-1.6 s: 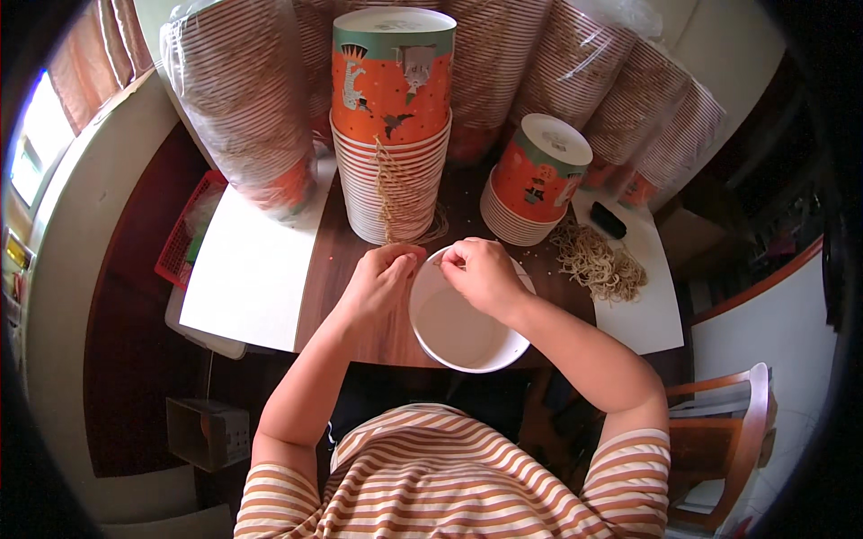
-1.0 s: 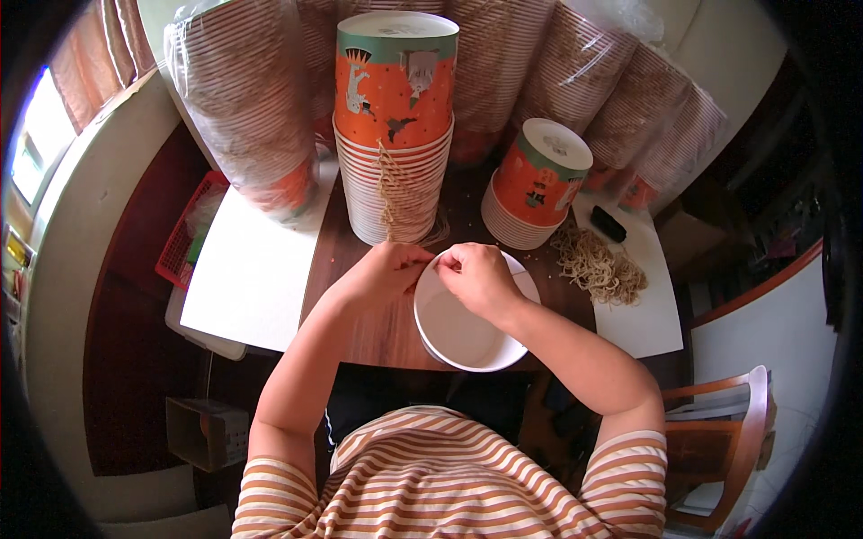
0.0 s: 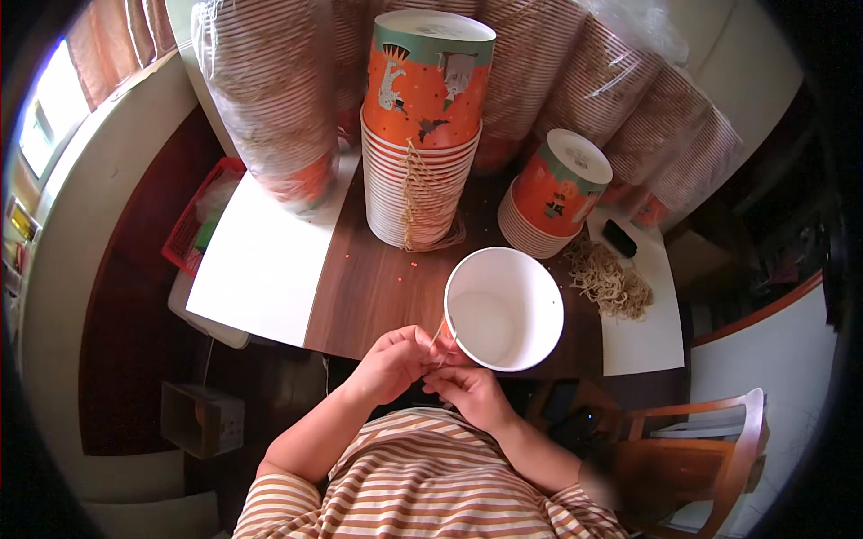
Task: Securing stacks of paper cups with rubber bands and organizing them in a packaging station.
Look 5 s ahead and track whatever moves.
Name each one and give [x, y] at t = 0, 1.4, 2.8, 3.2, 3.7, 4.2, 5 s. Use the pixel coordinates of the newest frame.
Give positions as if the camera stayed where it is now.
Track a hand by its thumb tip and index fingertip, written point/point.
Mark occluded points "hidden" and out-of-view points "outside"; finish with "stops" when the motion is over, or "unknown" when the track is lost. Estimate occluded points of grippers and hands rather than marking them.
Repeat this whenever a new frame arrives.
orange paper bucket with white interior: [500, 310] [507, 291] [490, 278] stops
piece of tan twine: [442, 342] [469, 337] [460, 335] stops
left hand: [423, 345]/[427, 349] [450, 356]/[466, 335] [451, 344]/[450, 343] [450, 349]/[456, 337] [450, 351]/[448, 347] [442, 343]/[442, 340] [453, 341]/[446, 339]
right hand: [432, 387]/[425, 382] [456, 370]/[460, 365] [469, 342]/[457, 336] [469, 339]/[460, 334] [473, 335]/[461, 331] [473, 338]/[467, 335] [471, 339]/[466, 337]

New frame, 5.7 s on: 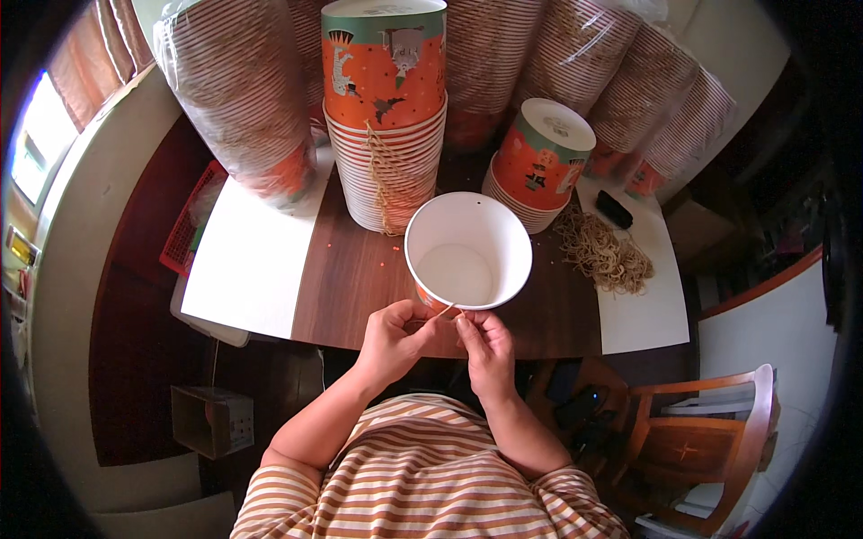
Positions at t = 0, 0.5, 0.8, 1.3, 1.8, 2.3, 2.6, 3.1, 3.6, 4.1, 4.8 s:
orange paper bucket with white interior: [468, 252] [466, 252] [467, 253] [467, 252] [467, 249] [471, 252] [470, 249] [470, 247] [469, 244] [501, 233] [502, 230]
piece of tan twine: [445, 313] [449, 313] [449, 314] [449, 314] [446, 319] [447, 319] [445, 338] [448, 339] [454, 343] [475, 331] [503, 313]
left hand: [438, 319]/[437, 318] [430, 320]/[435, 322] [427, 325]/[434, 326] [427, 324]/[430, 327] [428, 341]/[433, 344] [431, 347]/[434, 349] [433, 361]/[435, 365] [438, 364]/[440, 369] [444, 368]/[448, 372] [389, 376]/[408, 388] [408, 380]/[417, 383]
right hand: [461, 320]/[455, 316] [451, 322]/[448, 318] [452, 320]/[448, 320] [455, 317]/[452, 317] [454, 323]/[444, 322] [443, 330]/[438, 328] [455, 308]/[452, 307] [456, 303]/[452, 303] [460, 299]/[457, 297] [513, 329]/[540, 305] [479, 354]/[478, 340]

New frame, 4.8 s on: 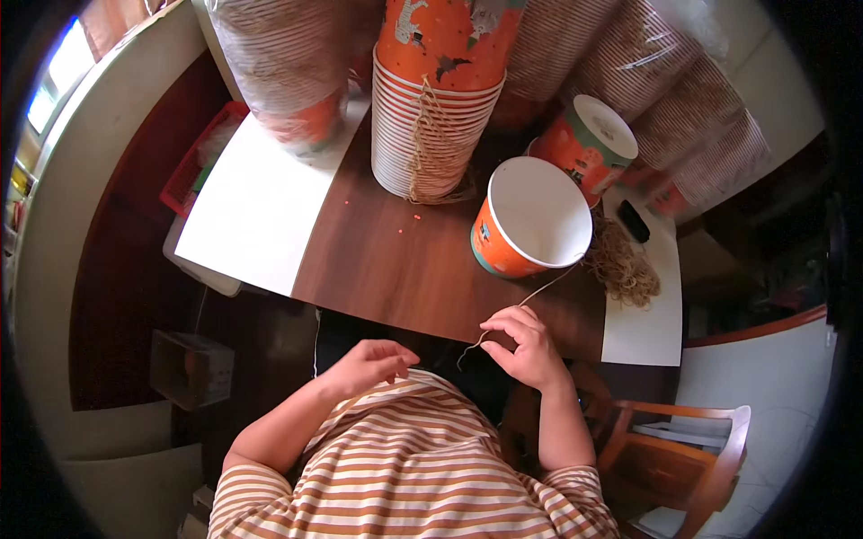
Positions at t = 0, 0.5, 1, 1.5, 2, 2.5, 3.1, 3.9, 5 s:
orange paper bucket with white interior: [533, 218] [533, 218] [533, 218] [533, 218] [533, 218] [533, 218] [533, 218] [527, 222] [499, 269]
piece of tan twine: [519, 303] [519, 305] [486, 339] [504, 319] [510, 311] [517, 307] [535, 301] [534, 201] [550, 276]
left hand: [409, 357]/[416, 361] [463, 365]/[460, 359] [397, 364]/[396, 366] [442, 348]/[441, 369] [445, 349]/[451, 361] [451, 348]/[451, 355] [460, 337]/[463, 332] [494, 173]/[489, 159] [425, 262]/[429, 252]
right hand: [487, 341]/[489, 326] [485, 348]/[487, 330] [489, 333]/[496, 320] [443, 363]/[440, 340] [461, 347]/[459, 339] [466, 349]/[465, 344] [479, 344]/[484, 332] [529, 203]/[528, 204] [460, 252]/[457, 250]

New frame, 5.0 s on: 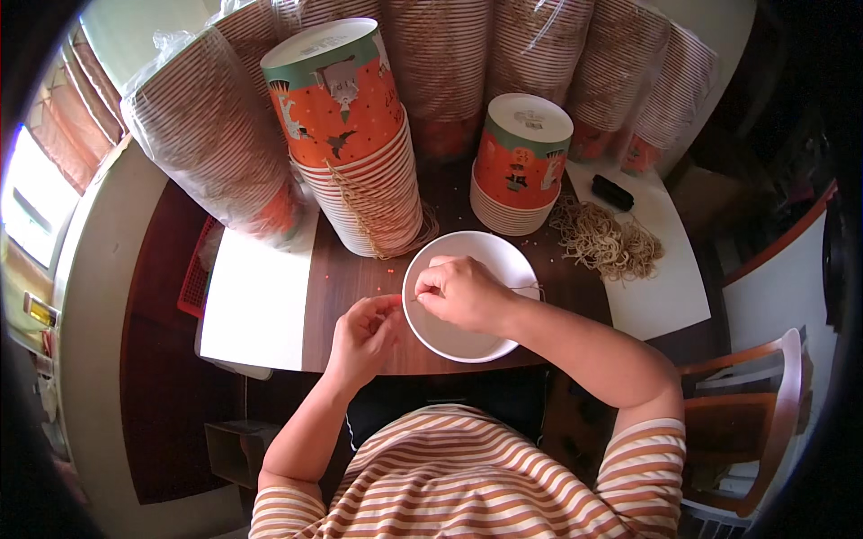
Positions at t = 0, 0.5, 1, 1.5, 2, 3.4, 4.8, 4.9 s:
orange paper bucket with white interior: [471, 298] [471, 298] [473, 297] [470, 301] [452, 300] [445, 302] [391, 303] [392, 302]
piece of tan twine: [519, 288] [519, 288] [519, 289] [423, 340] [437, 346] [407, 357] [388, 315] [388, 316]
left hand: [398, 313]/[401, 302] [399, 315]/[400, 303] [402, 310]/[400, 299] [405, 357]/[409, 356] [397, 364]/[401, 370] [399, 366]/[394, 358] [403, 381]/[396, 377] [401, 380]/[395, 376]
right hand: [424, 295]/[423, 294] [420, 296]/[421, 294] [419, 298]/[417, 297] [453, 377]/[450, 335] [462, 341]/[446, 330] [424, 359]/[423, 356] [423, 371]/[410, 366] [424, 370]/[413, 365]

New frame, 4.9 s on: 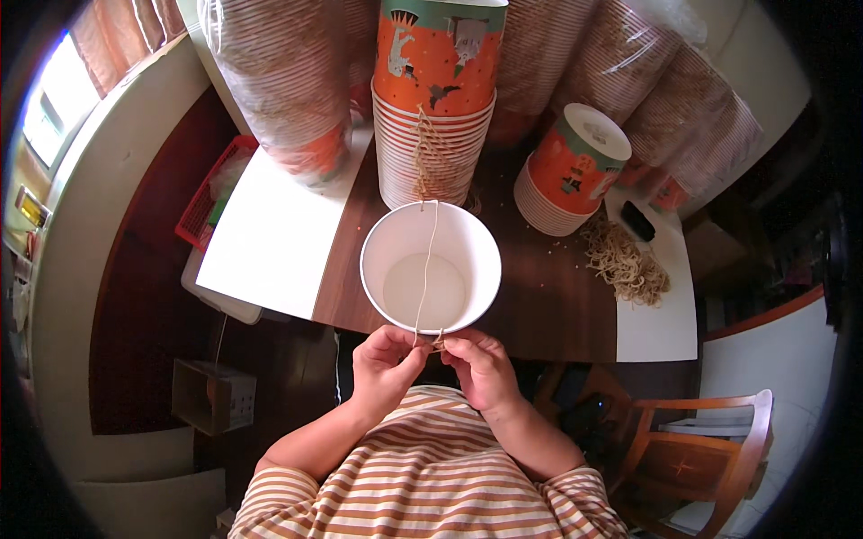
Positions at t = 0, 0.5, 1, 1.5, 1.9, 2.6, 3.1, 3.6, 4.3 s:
orange paper bucket with white interior: [430, 267] [428, 268] [430, 268] [426, 266] [415, 270] [410, 264] [413, 265] [412, 258] [421, 265]
piece of tan twine: [426, 279] [432, 281] [435, 282] [422, 282] [414, 287] [398, 288] [374, 285] [362, 289] [370, 292]
left hand: [425, 348]/[420, 343] [430, 355]/[430, 343] [428, 357]/[425, 349] [415, 355]/[416, 351] [415, 354]/[417, 352] [413, 347]/[418, 353] [392, 327]/[392, 335] [423, 346]/[422, 328] [421, 354]/[425, 348]
right hand: [451, 341]/[440, 334] [447, 343]/[437, 336] [445, 343]/[433, 338] [447, 335]/[439, 334] [450, 329]/[457, 328] [423, 353]/[421, 346] [442, 328]/[437, 323] [438, 333]/[431, 324] [430, 336]/[428, 334]

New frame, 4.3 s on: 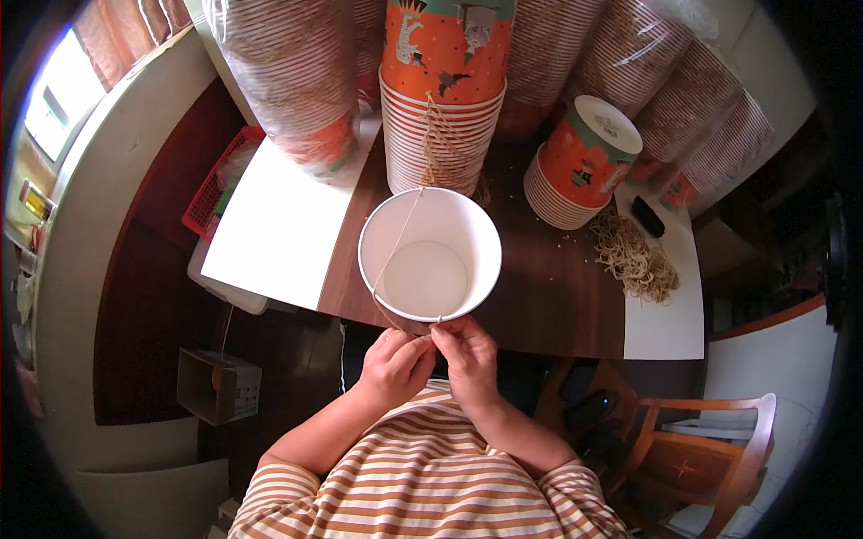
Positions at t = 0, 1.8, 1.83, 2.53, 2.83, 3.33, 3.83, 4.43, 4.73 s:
orange paper bucket with white interior: [429, 256] [452, 252] [452, 251] [465, 268] [494, 228] [519, 215] [485, 228] [495, 237] [482, 242]
piece of tan twine: [376, 283] [412, 240] [411, 238] [476, 258] [474, 239] [484, 260] [458, 289] stops
left hand: [427, 346]/[431, 340] [378, 233]/[387, 227] [378, 232]/[388, 226] [404, 272]/[398, 268] [389, 271]/[386, 257] [424, 296]/[426, 282] [423, 285]/[425, 257] [437, 263]/[439, 263] [438, 266]/[438, 264]
right hand: [436, 328]/[435, 327] [519, 257]/[499, 254] [521, 255]/[501, 252] [550, 286]/[548, 276] [553, 287]/[559, 281] [558, 293]/[569, 288] [537, 293]/[544, 286] [521, 309]/[534, 305] [516, 307]/[527, 300]

